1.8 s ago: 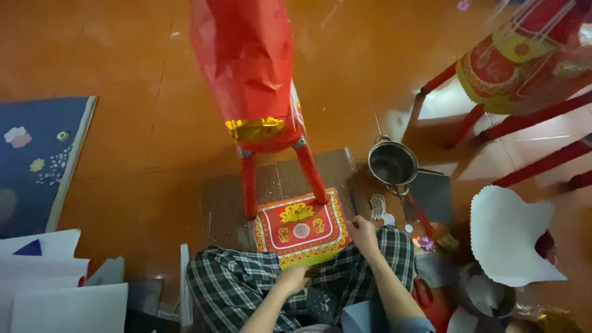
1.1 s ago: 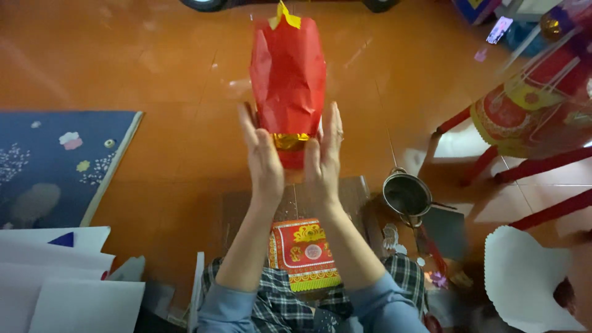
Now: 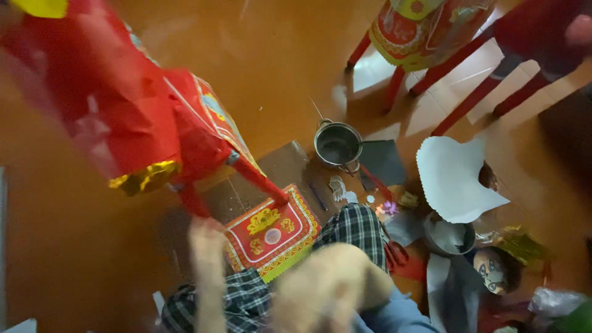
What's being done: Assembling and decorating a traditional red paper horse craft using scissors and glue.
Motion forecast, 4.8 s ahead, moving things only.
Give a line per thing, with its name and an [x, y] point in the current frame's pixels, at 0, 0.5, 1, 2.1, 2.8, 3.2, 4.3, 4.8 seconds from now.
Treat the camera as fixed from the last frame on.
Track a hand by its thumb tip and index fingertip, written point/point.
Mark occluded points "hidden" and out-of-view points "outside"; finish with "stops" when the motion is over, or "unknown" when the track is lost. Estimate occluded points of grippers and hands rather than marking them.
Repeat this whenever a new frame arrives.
scalloped paper chest panel, white back with red and yellow print: [455, 178] [455, 178] [457, 168] [290, 220] [267, 234] [267, 234] [261, 244] [254, 243]
thin wooden glue stick with white tip: [342, 165] [342, 165] [342, 165] [342, 165] [344, 150] [331, 161] [289, 213] [270, 206]
left hand: [220, 233]/[205, 218] [303, 276]/[298, 268] [304, 273]/[299, 264] [224, 239]/[237, 236] [241, 262]/[229, 245] [239, 255]/[227, 245] [238, 273]/[231, 255] [238, 274]/[230, 256]
right hand: outside [368, 247]/[360, 239] [416, 185]/[425, 181] [293, 248]/[287, 237] [343, 161]/[340, 155] [332, 177]/[333, 166] [312, 219]/[307, 214] [292, 217]/[285, 210]

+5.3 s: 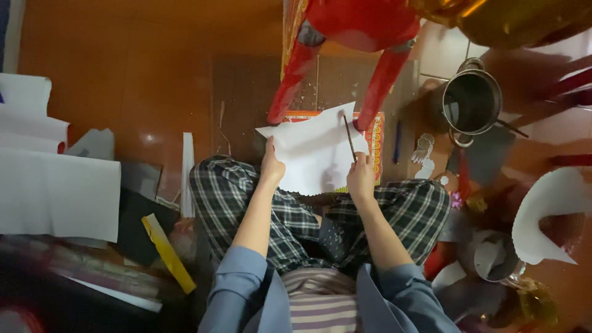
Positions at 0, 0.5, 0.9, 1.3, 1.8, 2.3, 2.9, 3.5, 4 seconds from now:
scalloped paper chest panel, white back with red and yellow print: [314, 153] [319, 151] [318, 149] [317, 148] [317, 149] [326, 157] [324, 149] [312, 153] [314, 158]
thin wooden glue stick with white tip: [351, 139] [286, 151] [287, 151] [288, 151] [298, 188] [304, 192] [310, 194] [361, 173] [366, 146]
left hand: [276, 167]/[272, 139] [276, 159]/[276, 140] [273, 162]/[276, 151] [280, 163]/[279, 151] [277, 147]/[277, 148] [282, 154]/[281, 156] [288, 154]/[285, 154] [273, 167]/[275, 167] [274, 171]/[273, 168]
right hand: [354, 164]/[356, 155] [307, 169]/[302, 161] [304, 167]/[302, 161] [308, 167]/[304, 161] [311, 205]/[310, 200] [319, 216]/[320, 211] [326, 217]/[323, 211] [381, 200]/[377, 194] [385, 154]/[379, 147]

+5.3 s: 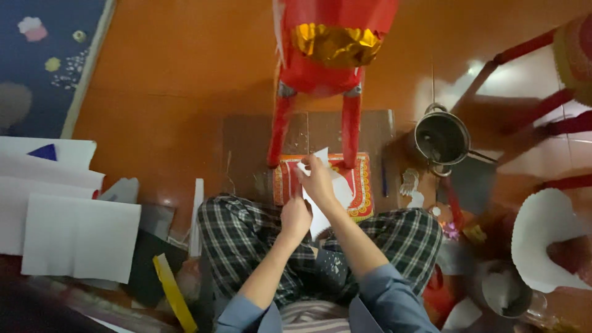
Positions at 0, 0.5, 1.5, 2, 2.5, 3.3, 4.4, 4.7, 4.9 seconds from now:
scalloped paper chest panel, white back with red and yellow print: [326, 192] [309, 196] [324, 110] [323, 114] [322, 126] [321, 116] [331, 111] [341, 106] [340, 101]
left hand: [308, 200]/[303, 198] [290, 180]/[290, 167] [267, 40]/[272, 54] [280, 14]/[292, 28] [278, 15]/[287, 26] [274, 5]/[279, 7] [267, 59]/[253, 23] [282, 98]/[279, 78] [291, 107]/[296, 93]
right hand: [296, 169]/[303, 161] [330, 196]/[328, 198] [390, 37]/[382, 49] [378, 25]/[367, 33] [369, 26]/[360, 28] [387, 6]/outside [404, 66]/[393, 57] [371, 99]/[373, 87] [365, 101]/[372, 82]

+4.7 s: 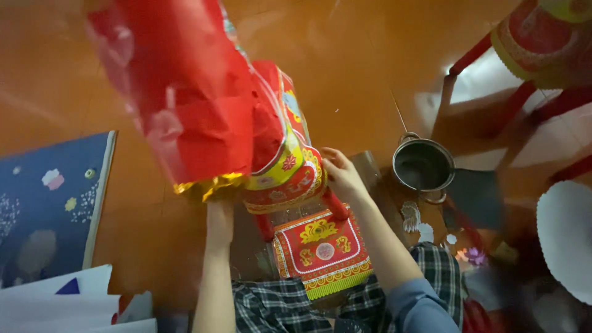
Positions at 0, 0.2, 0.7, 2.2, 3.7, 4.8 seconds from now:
scalloped paper chest panel, white back with red and yellow print: [289, 180] [286, 177] [282, 177] [274, 192] [287, 179] [287, 179]
left hand: [236, 190]/[230, 172] [247, 194]/[250, 179] [251, 192]/[227, 176] [324, 203]/[307, 188] [233, 196]/[236, 186] [248, 218]/[247, 208]
right hand: [322, 160]/[322, 147] [314, 166]/[316, 146] [322, 175]/[326, 159] [305, 172]/[311, 142] [292, 256]/[295, 258] [338, 297]/[332, 291]

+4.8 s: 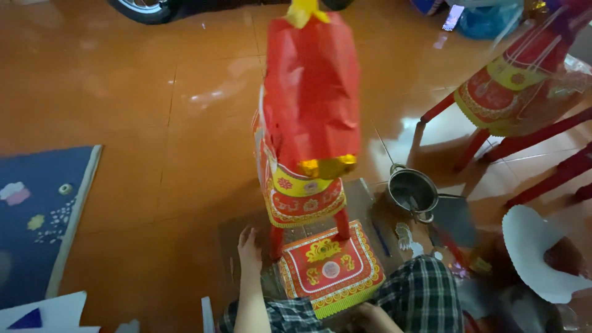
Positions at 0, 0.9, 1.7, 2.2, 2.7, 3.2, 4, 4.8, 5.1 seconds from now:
thin wooden glue stick with white tip: [413, 211] [413, 211] [404, 203] [410, 217] [396, 151] [353, 122] [337, 126] [321, 87] [325, 111]
left hand: [257, 236]/[256, 226] [259, 179]/[257, 179] [298, 293]/[296, 289] [291, 263]/[285, 250] [346, 131]/[260, 116] [335, 140]/[280, 122] [344, 137]/[285, 118] [327, 148]/[295, 116] [325, 150]/[275, 108]
right hand: [349, 312]/[342, 307] [355, 284]/[351, 286] [412, 208]/[411, 202] [413, 226]/[411, 222] [419, 184]/[414, 180] [409, 141]/[402, 135] [373, 138]/[371, 131] [411, 55]/[410, 57] [405, 75]/[392, 74]

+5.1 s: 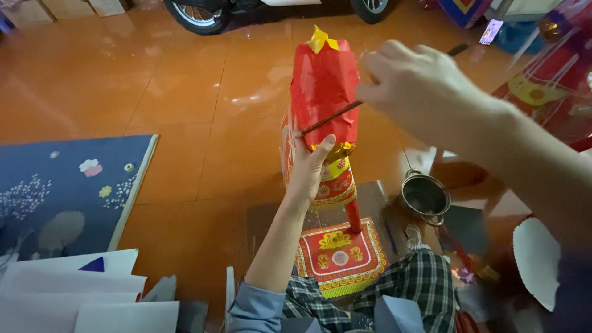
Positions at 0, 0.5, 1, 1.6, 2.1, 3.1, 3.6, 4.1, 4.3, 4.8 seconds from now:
thin wooden glue stick with white tip: [340, 113] [384, 95] [390, 91] [373, 67] [390, 80] [410, 208] [384, 188] [321, 198] [336, 194] [355, 196]
left hand: [331, 135]/[300, 107] [330, 136]/[299, 109] [331, 132]/[292, 108] [332, 134]/[292, 111] [329, 135]/[288, 112] [303, 202]/[303, 197] [292, 174]/[313, 162] [281, 158]/[310, 146] [279, 157]/[311, 148] [282, 158]/[314, 150]
right hand: [388, 87]/[378, 86] [428, 107]/[421, 107] [424, 101]/[424, 95] [418, 95]/[415, 97] [423, 103]/[416, 101] [411, 222]/[409, 216] [385, 212]/[382, 209] [327, 220]/[325, 214] [341, 223]/[337, 218] [362, 221]/[347, 216]

